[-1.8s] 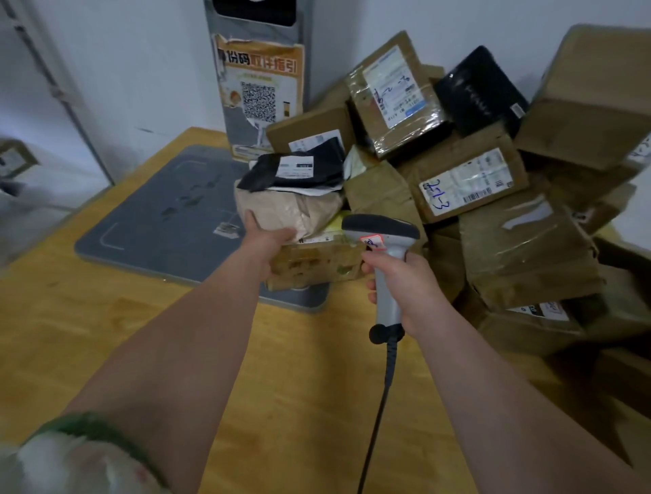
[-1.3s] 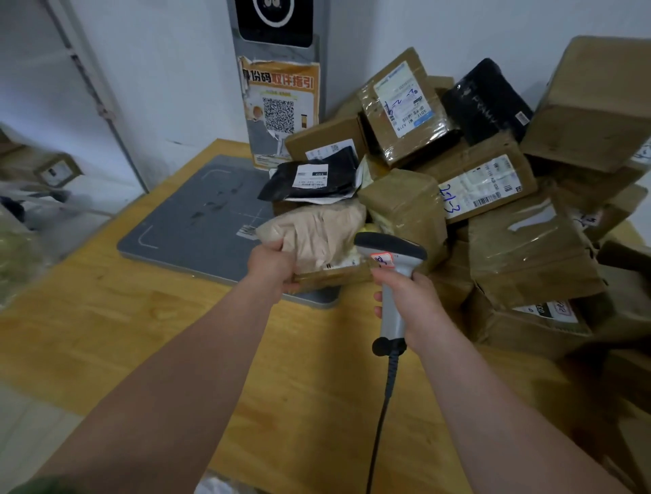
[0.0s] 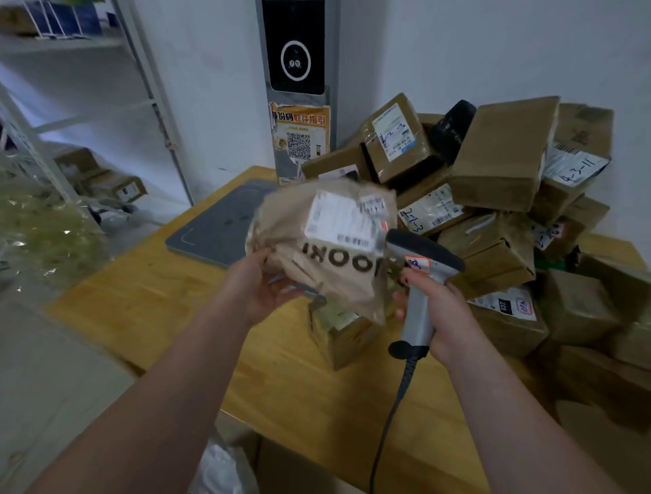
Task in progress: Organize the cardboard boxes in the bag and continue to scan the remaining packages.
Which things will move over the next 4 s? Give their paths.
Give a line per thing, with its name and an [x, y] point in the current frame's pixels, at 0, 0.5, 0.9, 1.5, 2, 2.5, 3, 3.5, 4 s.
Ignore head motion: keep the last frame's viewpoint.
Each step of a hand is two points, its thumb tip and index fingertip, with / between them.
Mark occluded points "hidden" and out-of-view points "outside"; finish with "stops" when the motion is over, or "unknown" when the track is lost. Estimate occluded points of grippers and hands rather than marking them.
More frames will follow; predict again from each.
gray handheld barcode scanner: [420, 280] [422, 308] [425, 308] [425, 314] [381, 312] [214, 380] [145, 441] [139, 460] [159, 450]
beige printed mailer bag: [325, 242] [339, 315] [321, 281] [323, 288] [283, 295] [108, 425] outside outside outside
left hand: [272, 251]/[283, 256] [294, 312]/[273, 284] [274, 312]/[272, 286] [274, 325]/[273, 297] [230, 335]/[229, 306] [19, 485]/[26, 449] outside outside outside/[160, 491]
right hand: [401, 271]/[408, 269] [398, 298]/[397, 297] [399, 295]/[397, 298] [391, 304]/[395, 313] [347, 303]/[350, 310] [183, 391]/[192, 395] [120, 457]/[134, 462] [114, 472]/[134, 470] [143, 463]/[149, 461]

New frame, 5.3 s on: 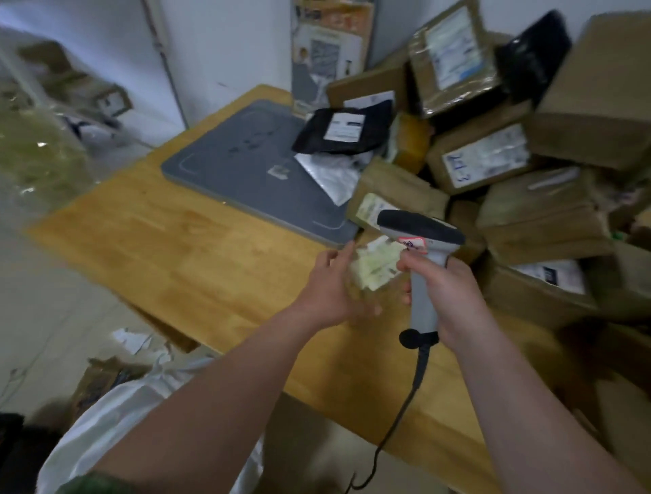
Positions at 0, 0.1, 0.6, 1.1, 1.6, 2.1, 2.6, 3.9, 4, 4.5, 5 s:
gray handheld barcode scanner: [424, 263] [452, 269] [492, 274] [494, 279] [483, 291] [452, 297] [419, 300] [427, 294] [417, 296] [316, 299] [168, 377]
cardboard box with yellow tape: [374, 275] [396, 268] [389, 262] [360, 267] [354, 305] [341, 300] [366, 303] [337, 310] [326, 313] [199, 349] [30, 458]
left hand: [381, 308]/[351, 240] [388, 309]/[358, 240] [337, 277]/[320, 269] [316, 322]/[326, 261] [308, 343]/[328, 288] [297, 291]/[273, 291] [321, 299]/[309, 276] [280, 260]/[274, 247] [270, 264]/[266, 250] [154, 299]/[152, 283] [2, 417]/outside
right hand: [397, 257]/[398, 254] [425, 258]/[427, 257] [466, 259]/[470, 256] [464, 263]/[459, 263] [451, 277]/[446, 278] [422, 283]/[424, 279] [395, 291]/[396, 289] [391, 302]/[395, 298] [383, 305]/[390, 301] [286, 318]/[294, 317] [150, 407]/[158, 397]

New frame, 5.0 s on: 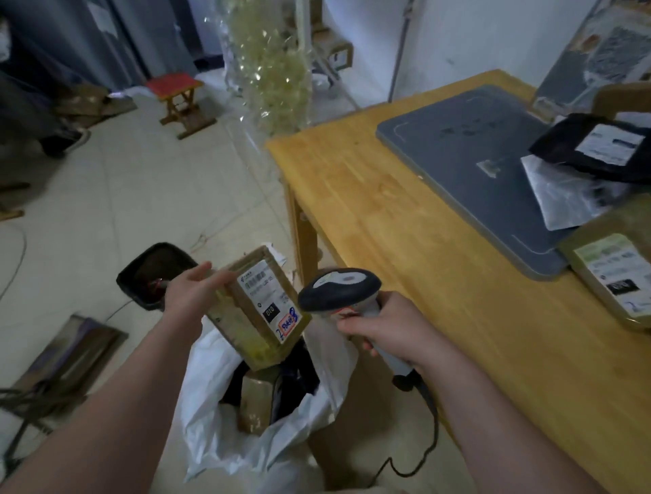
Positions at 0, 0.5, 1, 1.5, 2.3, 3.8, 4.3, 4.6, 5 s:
gray handheld barcode scanner: [356, 309] [316, 327] [308, 331] [310, 314] [463, 220] outside outside outside outside
cardboard box with yellow tape: [256, 308] [239, 344] [245, 318] [251, 328] [262, 347] stops
cardboard box marked 2-1-4: [615, 263] [615, 263] [615, 263] [615, 263] [615, 263] [615, 263] [615, 263] [615, 263] [590, 384]
black plastic mailer with white label: [600, 147] [600, 147] [600, 147] [600, 147] [600, 147] [593, 181] [559, 266] [548, 261] [530, 261]
left hand: [238, 269]/[217, 261] [232, 343]/[222, 348] [252, 340]/[239, 314] [254, 359]/[262, 337] [374, 191]/[381, 186] [545, 205]/[577, 195] [520, 268]/[555, 255] [549, 289]/[537, 248] [592, 425]/[605, 321]
right hand: [337, 323]/[342, 319] [298, 328]/[304, 328] [296, 334]/[308, 333] [295, 312]/[303, 317] [439, 214]/[440, 221] outside outside outside outside

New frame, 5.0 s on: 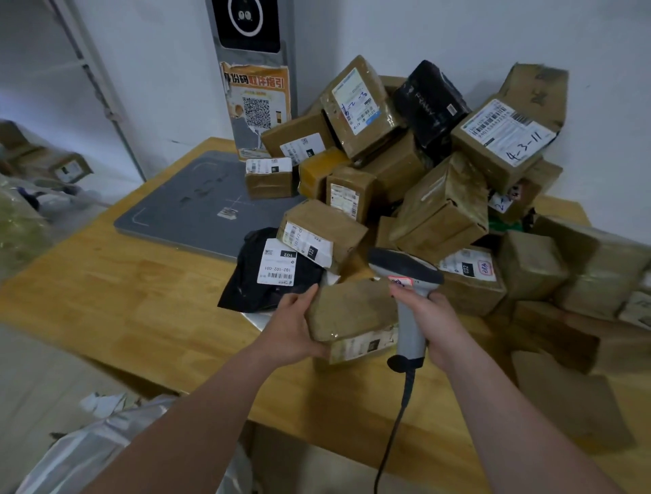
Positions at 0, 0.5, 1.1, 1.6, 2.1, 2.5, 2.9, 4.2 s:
gray handheld barcode scanner: [408, 295] [415, 305] [385, 329] [375, 334] [303, 345] [189, 394] [132, 424] [146, 424]
cardboard box marked 2-1-4: [353, 320] [317, 319] [305, 330] [297, 335] [233, 375] [94, 478] outside [188, 484]
left hand: [333, 354]/[312, 282] [292, 290]/[273, 293] [284, 291]/[282, 302] [278, 292]/[278, 301] [211, 323]/[211, 330] [41, 436]/[48, 451] outside [116, 486]/[115, 486]
right hand: [388, 283]/[393, 285] [385, 305]/[386, 301] [369, 357]/[369, 331] [364, 366]/[365, 337] [298, 377]/[292, 355] [193, 426]/[193, 416] [131, 451]/[137, 438] [139, 443]/[148, 439]

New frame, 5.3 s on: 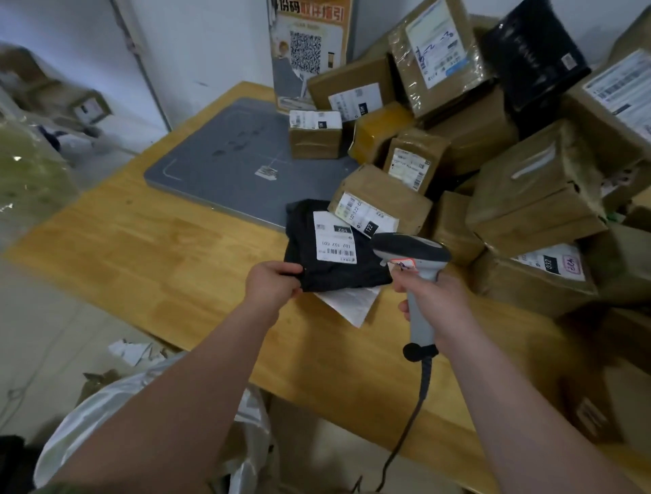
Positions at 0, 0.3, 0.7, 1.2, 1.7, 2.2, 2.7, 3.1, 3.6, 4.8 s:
gray handheld barcode scanner: [417, 282] [421, 315] [433, 338] [450, 340] [459, 329] [464, 331] [355, 331] [221, 380] [168, 403] [396, 332]
black plastic mailer with white label: [334, 244] [327, 301] [335, 306] [342, 313] [344, 314] [350, 313] [187, 355] [86, 479] [93, 468] [147, 465]
flat white mailer envelope: [351, 303] [351, 303] [351, 303] [351, 303] [351, 303] [351, 303] [351, 303] [351, 303] [351, 303] [346, 342]
left hand: [293, 288]/[299, 272] [276, 353]/[294, 324] [314, 353]/[314, 309] [332, 363]/[313, 312] [328, 361]/[311, 313] [326, 348]/[311, 298] [153, 342]/[157, 290] [35, 478]/[57, 424] outside/[75, 459] [314, 344]/[302, 312]
right hand: [390, 273]/[396, 272] [394, 309]/[399, 311] [404, 333]/[405, 337] [421, 338]/[423, 344] [434, 333]/[438, 335] [433, 326]/[440, 335] [319, 333]/[325, 339] [191, 398]/[209, 406] [144, 421]/[160, 422] [372, 323]/[380, 318]

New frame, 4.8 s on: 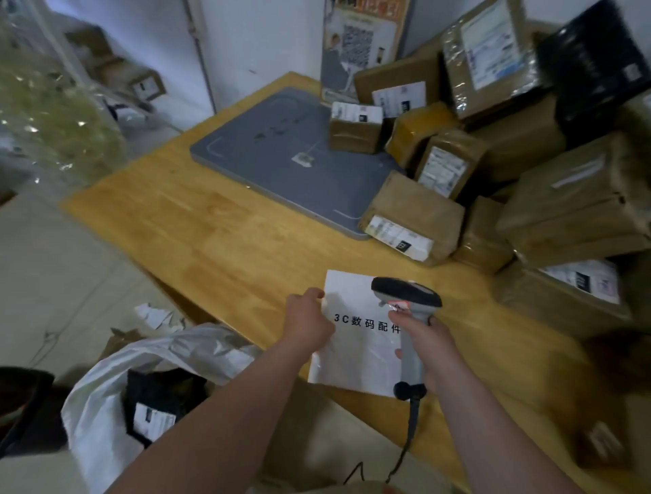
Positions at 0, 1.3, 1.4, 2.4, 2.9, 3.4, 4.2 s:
gray handheld barcode scanner: [410, 324] [565, 264] [558, 266] [563, 280] [518, 274] [386, 283] [181, 376]
flat white mailer envelope: [358, 331] [449, 193] [468, 203] [432, 211] [350, 218] [220, 256] [74, 448]
left hand: [328, 324]/[320, 293] [340, 222]/[329, 166] [349, 228]/[359, 188] [326, 230]/[332, 195] [286, 241]/[285, 205] [207, 276]/[202, 243] [68, 470]/[74, 449]
right hand: [388, 312]/[396, 308] [527, 259]/[515, 229] [514, 257]/[513, 234] [508, 249]/[496, 243] [462, 256]/[455, 256] [339, 272]/[339, 269] [156, 387]/[163, 388]

